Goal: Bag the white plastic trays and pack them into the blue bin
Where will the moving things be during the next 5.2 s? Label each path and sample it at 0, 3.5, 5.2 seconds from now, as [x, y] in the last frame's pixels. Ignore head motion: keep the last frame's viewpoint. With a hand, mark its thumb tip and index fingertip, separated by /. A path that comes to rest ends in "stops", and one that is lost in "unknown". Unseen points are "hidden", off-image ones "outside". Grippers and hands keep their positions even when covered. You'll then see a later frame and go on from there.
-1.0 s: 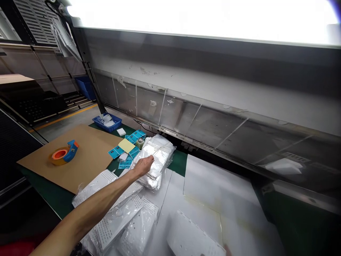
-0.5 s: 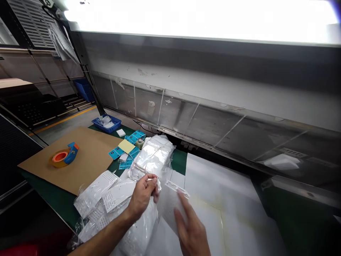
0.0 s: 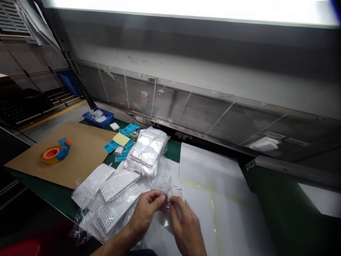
white plastic tray: [175, 204] [152, 255] hidden
clear plastic bag: [164, 183] [151, 246] hidden
white plastic tray: [322, 200] [322, 200] [301, 217]
left hand: [165, 196]/[169, 199] outside unknown

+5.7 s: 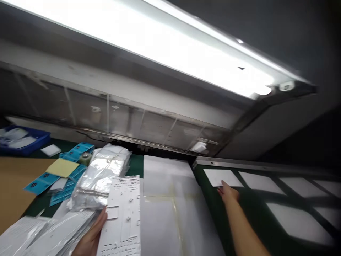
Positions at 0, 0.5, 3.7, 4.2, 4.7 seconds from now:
white plastic tray: [123, 217] outside hidden hidden hidden
clear plastic bag: hidden [94, 174] [107, 169] [106, 167] [123, 204]
left hand: [111, 210]/[118, 206] [97, 226]/[118, 233] [106, 183]/[105, 181] [109, 173]/[105, 175] [125, 199]/[126, 204]

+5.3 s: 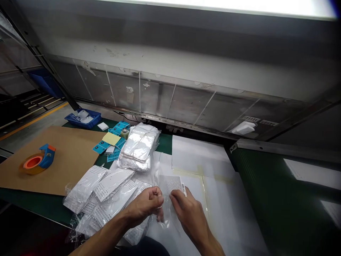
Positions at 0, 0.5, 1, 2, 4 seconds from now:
white plastic tray: [173, 196] [172, 203] [172, 211] [159, 227] [142, 239]
white plastic tray: [173, 196] [173, 203] [174, 211] [159, 227] [142, 239]
clear plastic bag: [161, 191] [159, 173] [158, 174] [163, 186] [141, 233]
left hand: [164, 198]/[161, 201] [162, 180]/[162, 177] [153, 177]/[157, 178] [149, 191]/[154, 190] outside

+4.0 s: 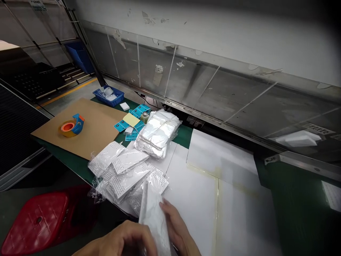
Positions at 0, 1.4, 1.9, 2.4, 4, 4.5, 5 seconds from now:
white plastic tray: [333, 196] [296, 207] [194, 173] [158, 198] hidden hidden hidden
white plastic tray: hidden outside [325, 224] [199, 210] hidden hidden hidden
right hand: [164, 202]/[162, 197] [242, 227]/[238, 224] unknown

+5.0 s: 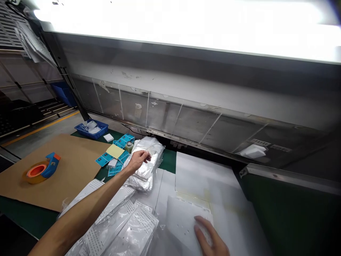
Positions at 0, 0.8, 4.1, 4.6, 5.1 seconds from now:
white plastic tray: hidden [172, 220] outside outside outside
white plastic tray: hidden [172, 224] outside outside outside
clear plastic bag: [145, 158] [161, 197] [173, 219] outside outside
left hand: [151, 152]/[152, 158] [162, 203]/[164, 214] [148, 234]/[153, 227] outside outside

